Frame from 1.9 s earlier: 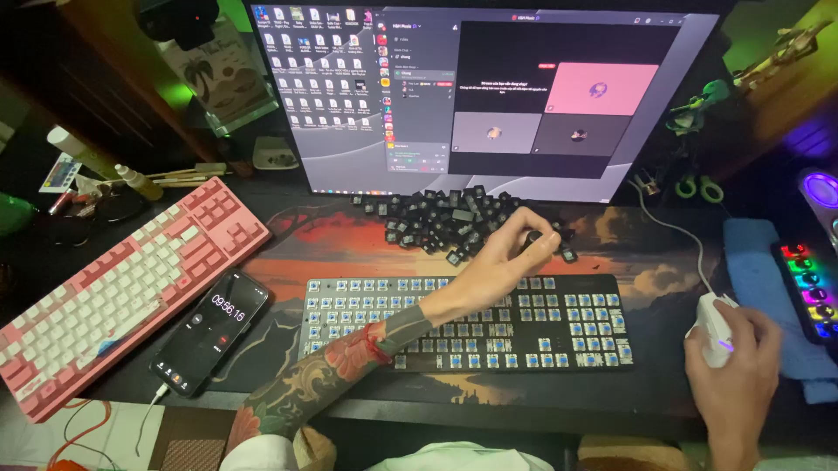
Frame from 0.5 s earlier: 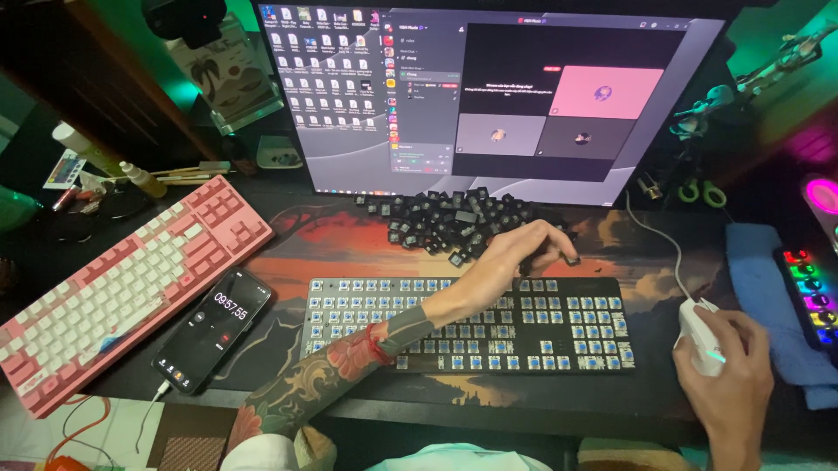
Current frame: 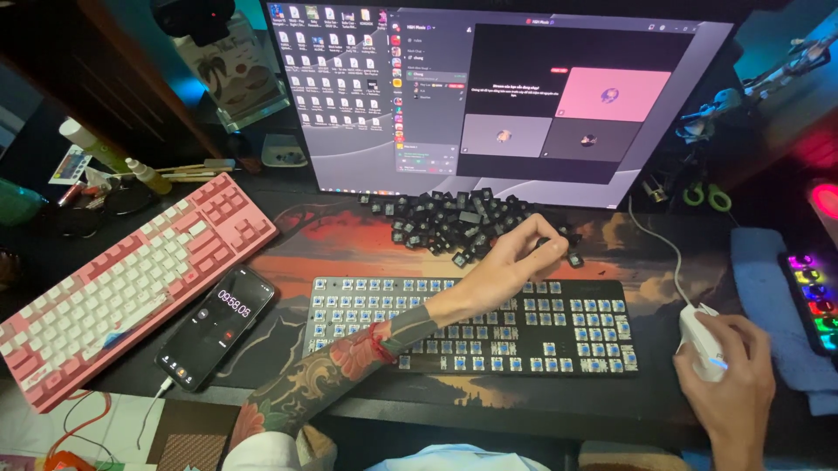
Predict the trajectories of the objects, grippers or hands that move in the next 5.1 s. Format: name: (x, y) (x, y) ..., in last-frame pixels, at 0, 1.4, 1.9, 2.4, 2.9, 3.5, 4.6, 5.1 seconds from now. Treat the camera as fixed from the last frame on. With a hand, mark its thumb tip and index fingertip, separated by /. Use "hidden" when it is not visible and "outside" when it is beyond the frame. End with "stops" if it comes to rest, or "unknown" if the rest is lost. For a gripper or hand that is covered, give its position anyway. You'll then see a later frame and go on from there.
small black brush: (541, 245) (532, 264) (535, 242) (538, 242) (537, 241) (578, 242) hidden (655, 256)
left hand: (560, 245)/(554, 254) (551, 231)/(580, 255) (558, 242)/(552, 244) (558, 243)/(554, 245) (560, 242)/(550, 237) (580, 225)/(591, 249) (675, 246)/(661, 248) (687, 252)/(664, 243)

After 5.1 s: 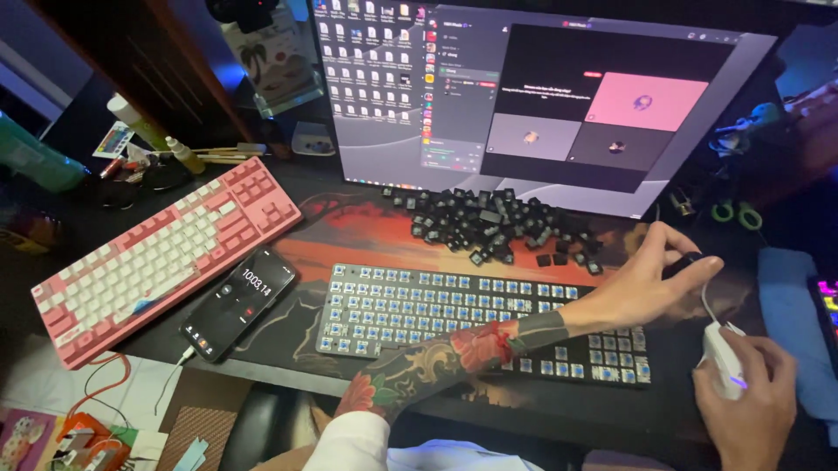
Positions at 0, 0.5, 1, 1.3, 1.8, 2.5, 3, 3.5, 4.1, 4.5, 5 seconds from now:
small black brush: (680, 266) (671, 261) (674, 266) (675, 267) (678, 269) (681, 272) (673, 260) (677, 266) (694, 289) (695, 298) (703, 305)
left hand: (713, 264)/(690, 254) (706, 255)/(690, 251) (709, 262)/(694, 259) (702, 250)/(729, 288) (709, 256)/(729, 286) (718, 270)/(697, 265) (710, 257)/(686, 253) (712, 271)/(701, 264) (710, 269)/(695, 296) (714, 282)/(698, 306) (724, 287)/(703, 314)

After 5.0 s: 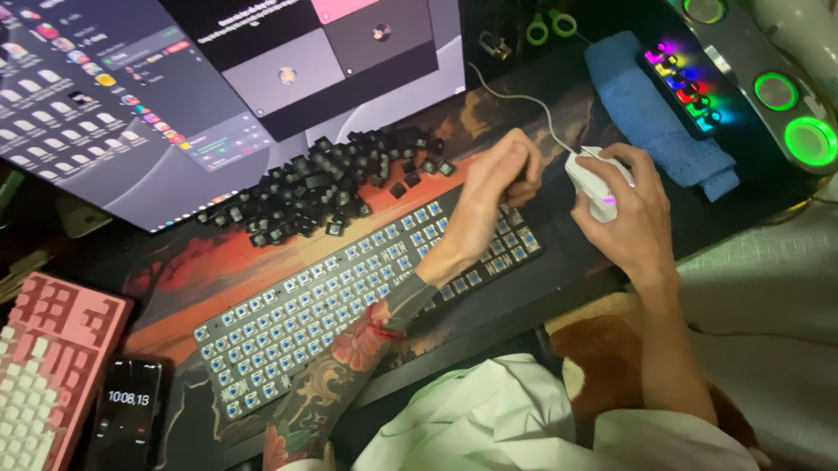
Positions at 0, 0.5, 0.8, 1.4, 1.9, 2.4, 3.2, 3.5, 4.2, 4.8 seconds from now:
left hand: (524, 146)/(528, 180) (535, 158)/(523, 158) (528, 144)/(548, 162) (536, 155)/(532, 150) (539, 151)/(534, 148) (538, 139)/(574, 162) (540, 138)/(567, 168) stops

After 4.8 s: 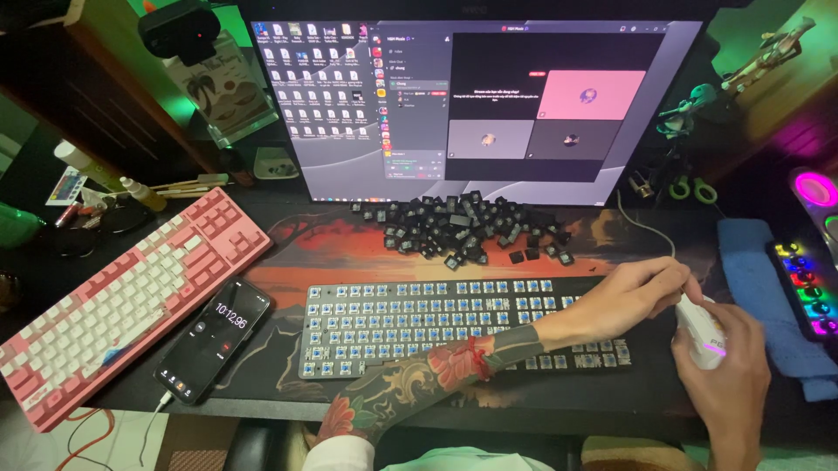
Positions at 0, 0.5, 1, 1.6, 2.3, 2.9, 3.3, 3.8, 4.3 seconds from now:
left hand: (686, 267)/(700, 302) (693, 276)/(684, 292) (692, 277)/(676, 280) (686, 277)/(677, 277) (682, 265)/(702, 287) (683, 265)/(708, 305) (694, 281)/(681, 284) (689, 279)/(675, 281) (689, 278)/(672, 280)

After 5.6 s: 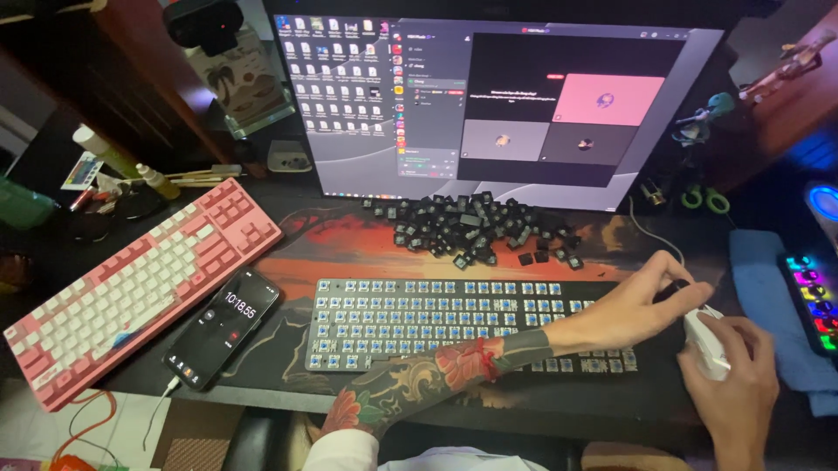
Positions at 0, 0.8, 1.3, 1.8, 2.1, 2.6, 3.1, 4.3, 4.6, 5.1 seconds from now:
left hand: (707, 288)/(689, 290) (694, 269)/(722, 303) (706, 285)/(710, 292) (708, 290)/(694, 289) (694, 274)/(728, 302) (706, 289)/(705, 288) (709, 293)/(695, 286) (710, 290)/(711, 304) (711, 292)/(694, 290) (710, 293)/(694, 289)

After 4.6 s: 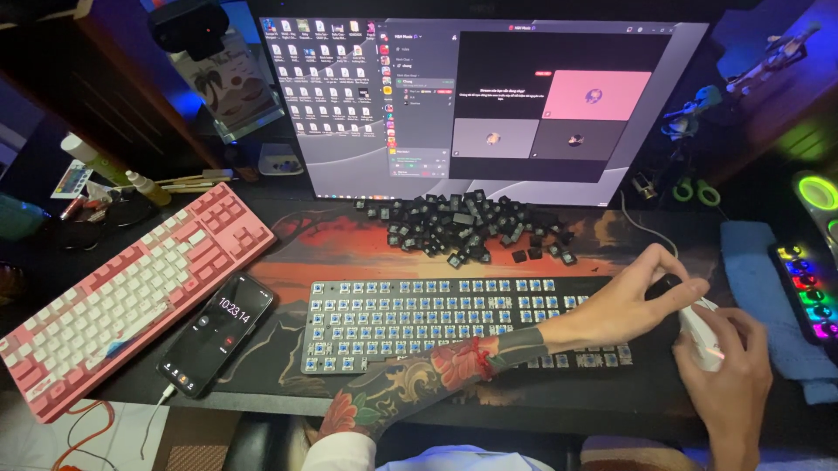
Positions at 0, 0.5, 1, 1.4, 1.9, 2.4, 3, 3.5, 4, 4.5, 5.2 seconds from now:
small black brush: (664, 285) (664, 286) (663, 282) (663, 282) (663, 281) (663, 282) (663, 285) (663, 287) (659, 287) (668, 294) (680, 313)
left hand: (702, 285)/(686, 284) (701, 286)/(685, 283) (696, 282)/(696, 284) (688, 265)/(715, 300) (696, 279)/(706, 283) (698, 279)/(702, 282) (699, 275)/(714, 295) (698, 285)/(698, 284) (697, 285)/(674, 281) (702, 297)/(697, 294) (698, 282)/(715, 329)

